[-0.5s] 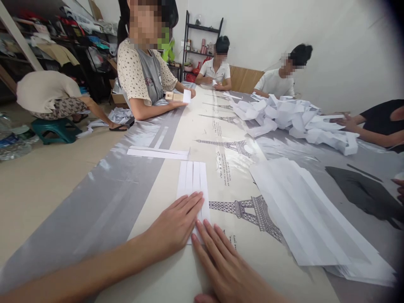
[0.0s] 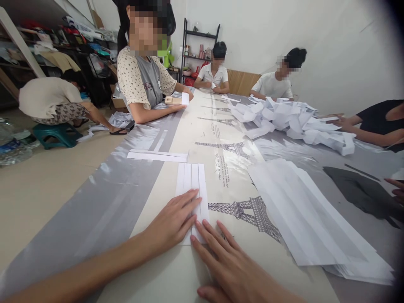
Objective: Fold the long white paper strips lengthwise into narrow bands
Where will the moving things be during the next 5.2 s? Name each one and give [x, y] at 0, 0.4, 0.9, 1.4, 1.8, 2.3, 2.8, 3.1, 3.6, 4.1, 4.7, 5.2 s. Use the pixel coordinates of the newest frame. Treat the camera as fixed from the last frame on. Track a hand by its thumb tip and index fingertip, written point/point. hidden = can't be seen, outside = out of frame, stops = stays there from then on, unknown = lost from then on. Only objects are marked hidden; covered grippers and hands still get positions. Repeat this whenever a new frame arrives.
white paper strip: [199, 202] [199, 201] [191, 201] [190, 200] [188, 199] [180, 218] [160, 231] [162, 231] [162, 234] [165, 228] [188, 194] [194, 196]
folded white paper band: [183, 202] [182, 201] [172, 210] [171, 210] [170, 213] [170, 209] stops
left hand: [195, 216]/[204, 200] [196, 214]/[202, 199] [192, 212]/[197, 203] [195, 216]/[200, 205] [192, 216]/[202, 203] [192, 231]/[209, 228] [189, 242]/[206, 237] [194, 241]/[207, 240] [195, 246]/[207, 245] [183, 230]/[200, 226] [147, 185]/[175, 180] [156, 192]/[180, 182]
right hand: [199, 290]/[192, 240] [210, 263]/[196, 238] [218, 244]/[205, 246] [213, 247]/[207, 251] [219, 239]/[204, 237] [226, 249]/[214, 247] [220, 243]/[210, 243] [218, 244]/[213, 249] unknown

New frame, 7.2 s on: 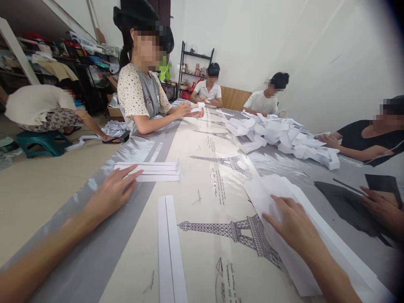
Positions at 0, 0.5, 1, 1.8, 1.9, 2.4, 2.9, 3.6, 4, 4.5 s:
white paper strip: [287, 227] [288, 227] [287, 225] [288, 221] [258, 234] [237, 237] [222, 237] [220, 236] [215, 234] [211, 237]
left hand: [137, 182]/[143, 172] [166, 215]/[176, 206] [166, 215]/[175, 206] [170, 220]/[179, 205] [170, 219]/[179, 203] [169, 219]/[179, 204] [168, 218]/[181, 209] [194, 214]/[196, 197] [184, 200]/[184, 201] [183, 196]/[182, 193]
right hand: [267, 210]/[272, 196] [271, 209]/[278, 192] [281, 205]/[281, 201] [282, 215]/[278, 205] [245, 233]/[236, 220] [229, 230]/[227, 211] [215, 251]/[207, 235] [224, 239]/[218, 245] [224, 255]/[219, 214] [218, 248]/[208, 235]

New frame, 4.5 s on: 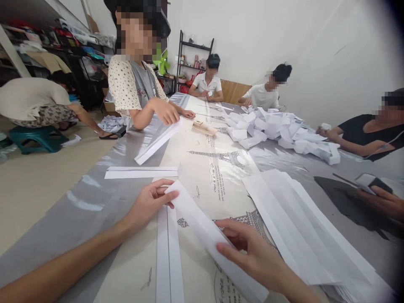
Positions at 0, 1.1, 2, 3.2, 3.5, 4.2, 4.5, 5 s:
white paper strip: [210, 234] [208, 241] [206, 220] [211, 235] [203, 243] [199, 248] [198, 248] [197, 245]
left hand: [180, 192]/[179, 189] [206, 230]/[201, 247] [171, 173]/[173, 171] [177, 207]/[190, 208] [177, 209]/[192, 209] [191, 222]/[195, 196] [191, 223]/[196, 197] [188, 218]/[193, 193]
right hand: [216, 244]/[207, 232] [203, 248]/[199, 240] [212, 242]/[211, 255] [225, 255]/[213, 238] [215, 253]/[202, 238] [204, 255]/[196, 228] [205, 262]/[200, 242] [206, 262]/[199, 243]

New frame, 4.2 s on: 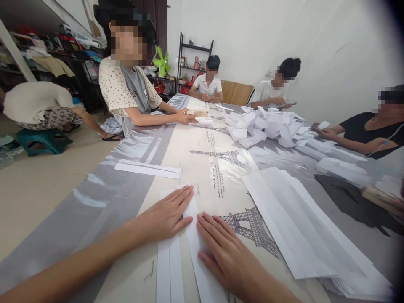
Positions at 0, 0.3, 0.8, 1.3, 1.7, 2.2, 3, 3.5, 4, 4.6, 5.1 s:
folded white paper band: [169, 242] [169, 242] [169, 242] [169, 240] [169, 240] [168, 242] [167, 239] [158, 238] [156, 241] stops
white paper strip: [199, 242] [198, 242] [197, 239] [197, 237] [196, 236] [197, 237] [209, 222] [205, 224] [205, 224] [209, 224] [208, 224]
left hand: [191, 218]/[196, 193] [191, 219]/[196, 194] [189, 214]/[193, 190] [181, 214]/[194, 206] [189, 215]/[195, 206] [190, 216]/[198, 204] [191, 223]/[188, 223] [180, 210]/[182, 216] [180, 209]/[180, 211] [176, 219]/[190, 214] [173, 227]/[190, 215]
right hand: [204, 249]/[196, 224] [205, 255]/[200, 237] [206, 255]/[199, 237] [206, 252]/[197, 238] [206, 252]/[197, 240] [199, 268]/[197, 237] [226, 227]/[218, 229] [230, 223]/[219, 219] [235, 226]/[210, 216] [231, 222]/[210, 216] [228, 222]/[209, 216]

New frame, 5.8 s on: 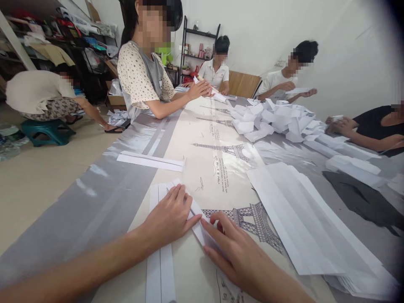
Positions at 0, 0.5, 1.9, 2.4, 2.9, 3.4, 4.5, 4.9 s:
left hand: [200, 215]/[190, 199] [201, 216]/[190, 191] [196, 210]/[191, 187] [199, 222]/[191, 188] [201, 231]/[191, 188] stops
right hand: [210, 246]/[200, 224] [215, 242]/[202, 230] [210, 257]/[203, 251] [211, 256]/[203, 252] [219, 263]/[206, 264] [212, 271]/[199, 260] outside/[212, 281] [225, 298]/[210, 288]

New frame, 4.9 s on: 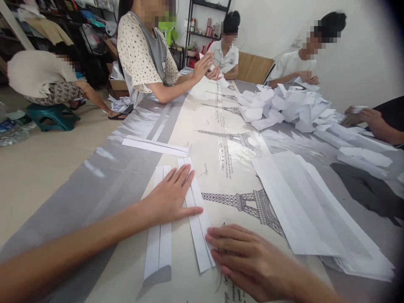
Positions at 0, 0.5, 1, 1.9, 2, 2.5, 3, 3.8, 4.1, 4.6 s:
folded white paper band: [160, 217] [160, 217] [160, 217] [161, 213] [161, 211] [162, 204] [158, 210] [158, 212] [158, 213] [158, 208]
left hand: [203, 211]/[197, 172] [204, 214]/[195, 173] [200, 202]/[196, 172] [189, 174]/[193, 171] [187, 172]/[192, 171] [187, 166]/[192, 168] [190, 178]/[189, 173] [197, 190]/[190, 166] [195, 191]/[192, 170] [196, 199]/[194, 173]
right hand: [224, 267]/[212, 259] [222, 267]/[208, 256] [226, 296]/[211, 266] [206, 234]/[196, 237] [205, 234]/[195, 235] [202, 237]/[195, 241] [207, 220]/[195, 216] [204, 236]/[197, 222] [204, 236]/[196, 221] [206, 261]/[197, 220]

